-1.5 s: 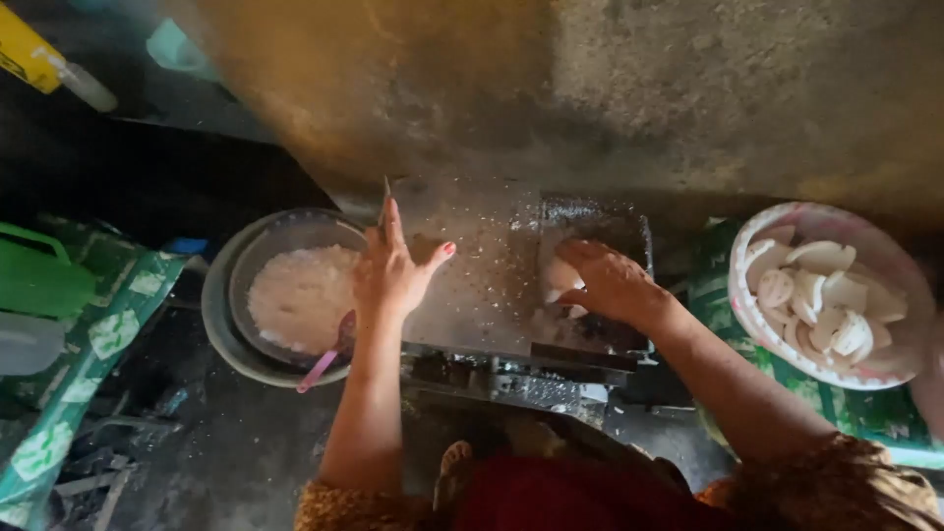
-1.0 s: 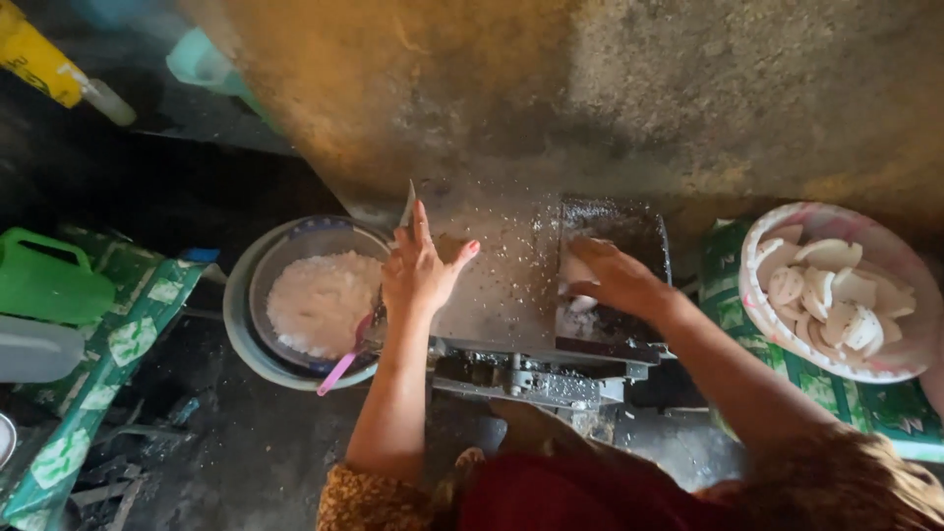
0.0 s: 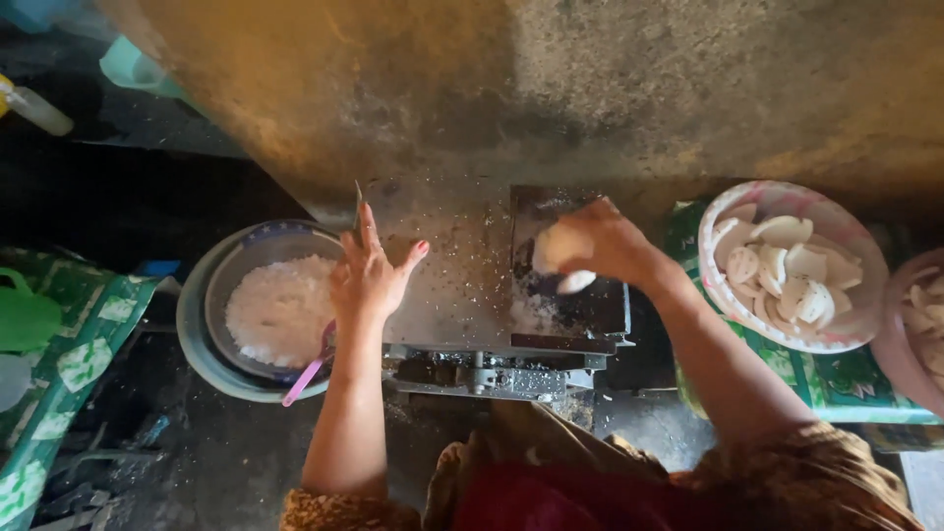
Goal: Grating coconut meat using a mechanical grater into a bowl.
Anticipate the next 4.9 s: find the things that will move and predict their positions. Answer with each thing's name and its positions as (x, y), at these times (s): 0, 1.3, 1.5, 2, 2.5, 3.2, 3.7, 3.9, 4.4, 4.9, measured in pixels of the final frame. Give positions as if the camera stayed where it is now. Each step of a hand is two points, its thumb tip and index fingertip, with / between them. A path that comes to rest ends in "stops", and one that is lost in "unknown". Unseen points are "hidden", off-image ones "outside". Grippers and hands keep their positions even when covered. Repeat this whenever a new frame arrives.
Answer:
handful of white coconut pieces: (561, 251) (524, 272) (522, 278) (525, 273) (521, 280) (532, 299) stops
right hand: (556, 272)/(558, 218) (525, 299)/(526, 254) (528, 298)/(525, 261) (518, 296)/(525, 252) (511, 293)/(522, 258) (520, 310)/(533, 284) (551, 314)/(550, 291) (543, 295)/(545, 287) (541, 320)/(546, 292) (542, 299)/(555, 270)

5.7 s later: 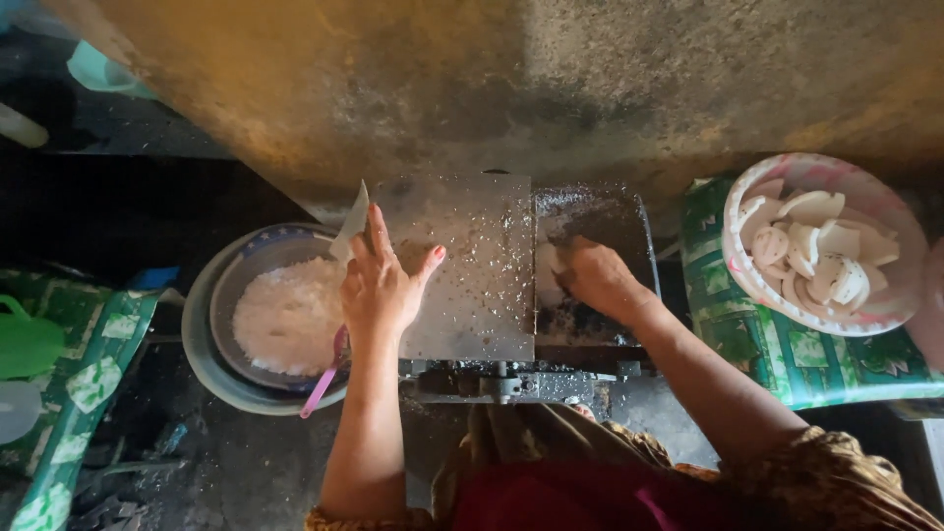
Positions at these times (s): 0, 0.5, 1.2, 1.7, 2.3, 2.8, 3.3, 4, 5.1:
handful of white coconut pieces: hidden hidden hidden hidden (798, 247) (758, 194) (547, 241) (550, 241) (541, 241)
right hand: (550, 275)/(567, 262) (549, 263)/(556, 276) (553, 276)/(560, 280) (531, 284)/(533, 290) (792, 235)/(800, 230) (810, 227)/(804, 173) (554, 261)/(542, 222) (560, 268)/(555, 221) (564, 259)/(566, 229)

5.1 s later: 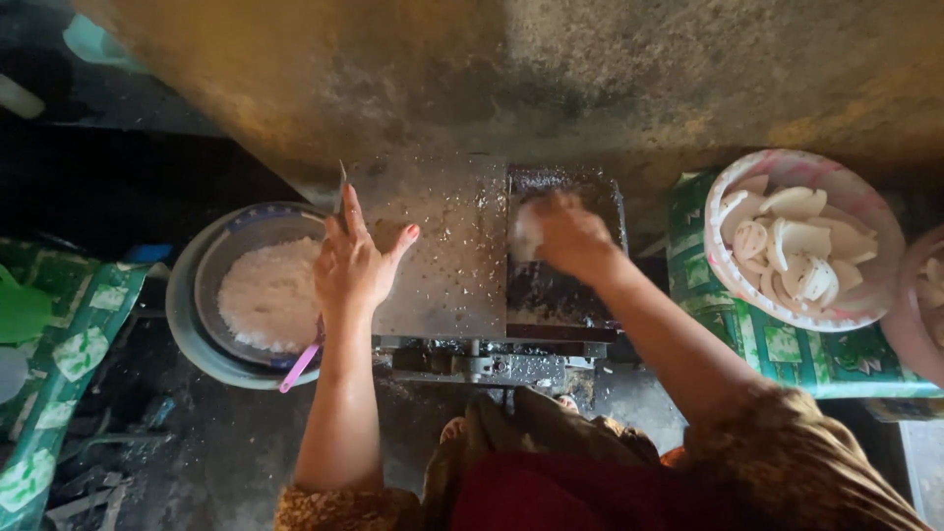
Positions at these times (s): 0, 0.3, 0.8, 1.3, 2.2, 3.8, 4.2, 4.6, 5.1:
handful of white coconut pieces: (528, 229) (524, 231) (538, 247) (549, 258) (528, 266) hidden hidden hidden hidden
handful of white coconut pieces: hidden hidden hidden hidden hidden hidden hidden (568, 232) (527, 234)
right hand: (550, 248)/(553, 217) (536, 218)/(537, 215) (540, 254)/(544, 233) (553, 281)/(555, 257) (529, 274)/(541, 261) (736, 234)/(734, 213) unknown

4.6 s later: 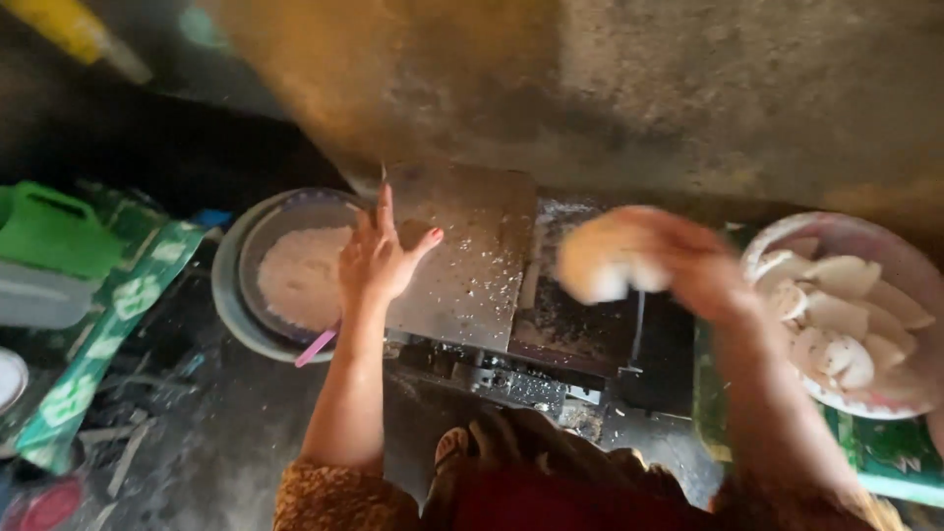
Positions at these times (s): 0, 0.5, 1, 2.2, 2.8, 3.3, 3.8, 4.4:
handful of white coconut pieces: (605, 260) (562, 254) (556, 260) (553, 286) (549, 292) (551, 284) stops
right hand: (685, 254)/(661, 224) (566, 267)/(572, 235) (554, 282)/(563, 244) (552, 306)/(572, 277) (548, 305)/(556, 305) (562, 290)/(568, 274) (561, 302)/(574, 281) (556, 302)/(568, 284)

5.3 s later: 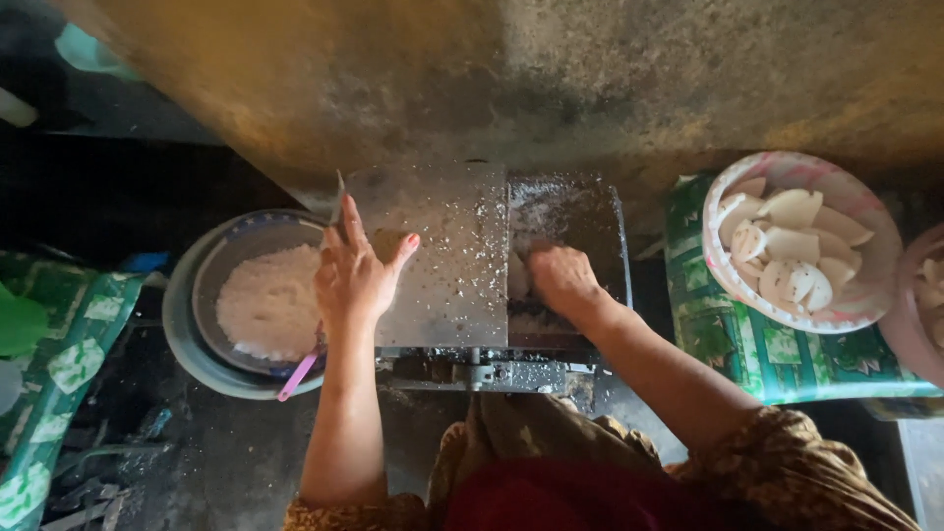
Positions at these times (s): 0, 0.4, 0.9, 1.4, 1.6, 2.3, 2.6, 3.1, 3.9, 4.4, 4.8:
handful of white coconut pieces: hidden hidden (738, 220) (788, 226) (622, 236) (524, 258) (522, 258) (520, 248) (521, 272) (517, 273) (521, 267)
right hand: (538, 271)/(542, 279) (527, 277)/(528, 285) (726, 216)/(737, 206) (811, 237)/(809, 203) (663, 231)/(650, 196) (522, 266)/(530, 240) (516, 262)/(527, 236) (517, 275)/(522, 224) (537, 304)/(540, 265) (517, 267)/(525, 254) (537, 254)/(540, 249)

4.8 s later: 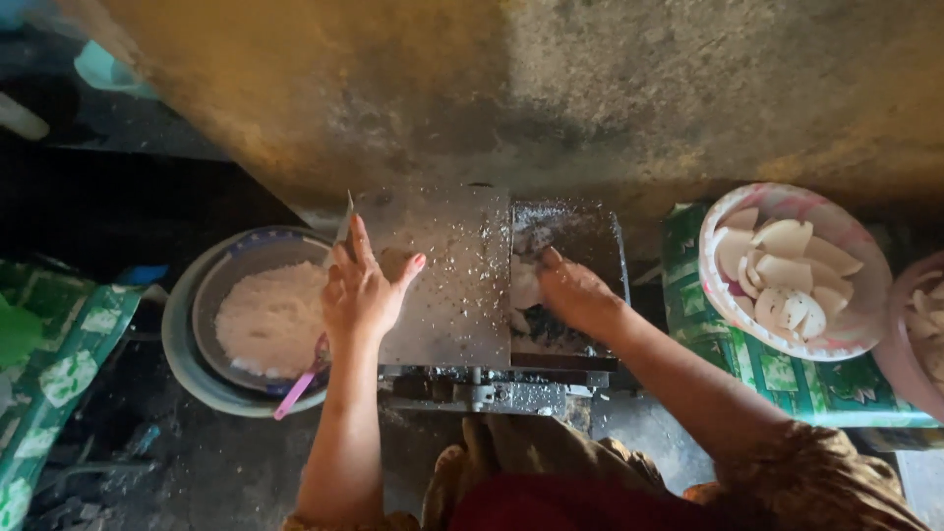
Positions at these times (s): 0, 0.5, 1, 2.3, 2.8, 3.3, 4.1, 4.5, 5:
handful of white coconut pieces: hidden hidden hidden (760, 263) (742, 222) (531, 251) (523, 260) (527, 263) (522, 268)
right hand: (541, 274)/(544, 269) (529, 282)/(531, 270) (522, 280)/(519, 268) (745, 262)/(751, 255) (782, 248)/(788, 215) (536, 246)/(535, 238) (529, 277)/(537, 263) (522, 283)/(526, 276) (535, 280)/(537, 280)

